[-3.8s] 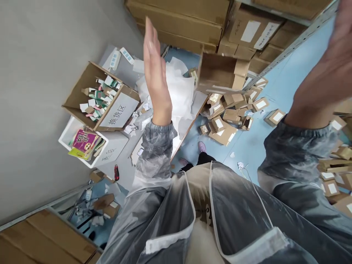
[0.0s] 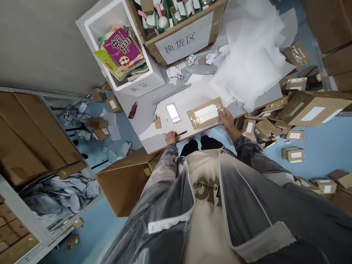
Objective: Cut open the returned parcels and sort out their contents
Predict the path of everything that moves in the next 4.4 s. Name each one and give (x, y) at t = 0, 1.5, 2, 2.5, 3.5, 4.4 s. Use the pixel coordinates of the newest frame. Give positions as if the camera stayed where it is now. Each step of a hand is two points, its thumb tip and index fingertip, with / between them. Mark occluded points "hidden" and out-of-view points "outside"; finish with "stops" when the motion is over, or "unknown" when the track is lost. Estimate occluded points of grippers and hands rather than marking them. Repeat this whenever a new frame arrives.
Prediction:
yellow and black utility knife: (179, 135) (193, 121) (182, 124) (191, 121) (212, 115) (174, 132)
left hand: (179, 136)/(177, 134) (191, 123)/(193, 116) (188, 116)/(188, 121) unknown
right hand: (218, 109)/(218, 107) (217, 110)/(218, 110) (221, 100)/(220, 105) (216, 114)/(219, 110) (215, 116)/(214, 116) (209, 114)/(212, 104)

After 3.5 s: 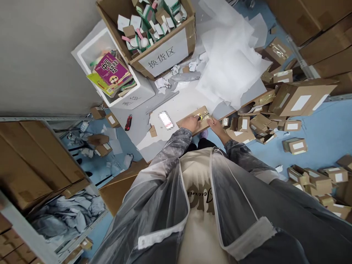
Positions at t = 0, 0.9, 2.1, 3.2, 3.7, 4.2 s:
yellow and black utility knife: (201, 117) (170, 138) (163, 142) stops
left hand: (199, 122)/(198, 121) (170, 141)/(168, 137) (181, 118)/(183, 117) (183, 103)/(182, 106) (185, 122)/(180, 112) (184, 119)/(185, 117)
right hand: (206, 118)/(205, 118) (200, 117)/(202, 107) (200, 112)/(203, 108) unknown

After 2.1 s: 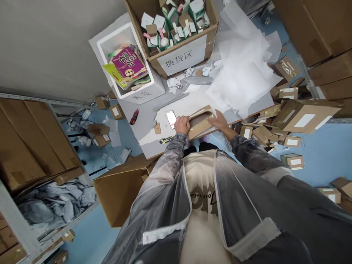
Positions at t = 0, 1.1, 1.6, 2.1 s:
left hand: (187, 119)/(189, 118) (192, 104)/(190, 108) (191, 123)/(187, 113) (190, 120)/(191, 119)

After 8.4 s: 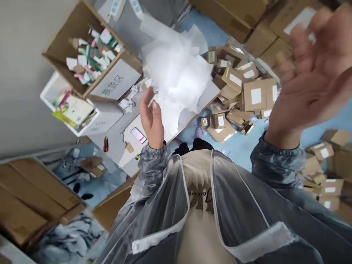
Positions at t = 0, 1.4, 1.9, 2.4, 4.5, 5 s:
long taped cardboard parcel: hidden hidden hidden (131, 218) hidden (162, 121)
right hand: outside/(324, 20) (150, 188)/(150, 184) unknown

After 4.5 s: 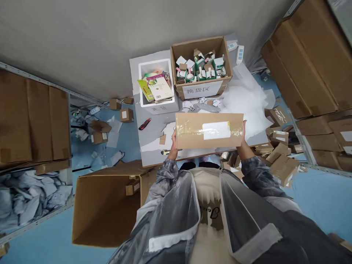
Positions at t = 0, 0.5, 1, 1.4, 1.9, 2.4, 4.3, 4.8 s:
yellow and black utility knife: (166, 152) (166, 152) (173, 150) (204, 135) (224, 125) (225, 125) (183, 134) (187, 134)
long taped cardboard parcel: hidden (211, 135) (209, 130) (206, 134) (206, 127) (205, 128) (210, 133) (212, 141)

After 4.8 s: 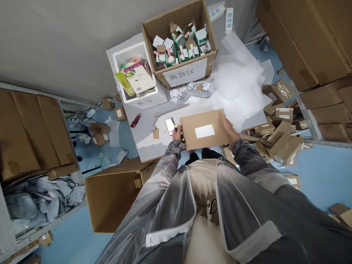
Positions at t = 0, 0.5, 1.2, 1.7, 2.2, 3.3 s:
yellow and black utility knife: (175, 127) (180, 148) (211, 122) (184, 139) (158, 150) (157, 146)
left hand: (183, 125)/(182, 130) (184, 146)/(178, 149) (206, 126)/(211, 119) (178, 144)/(183, 136) (160, 151)/(160, 145) (195, 130)/(188, 118)

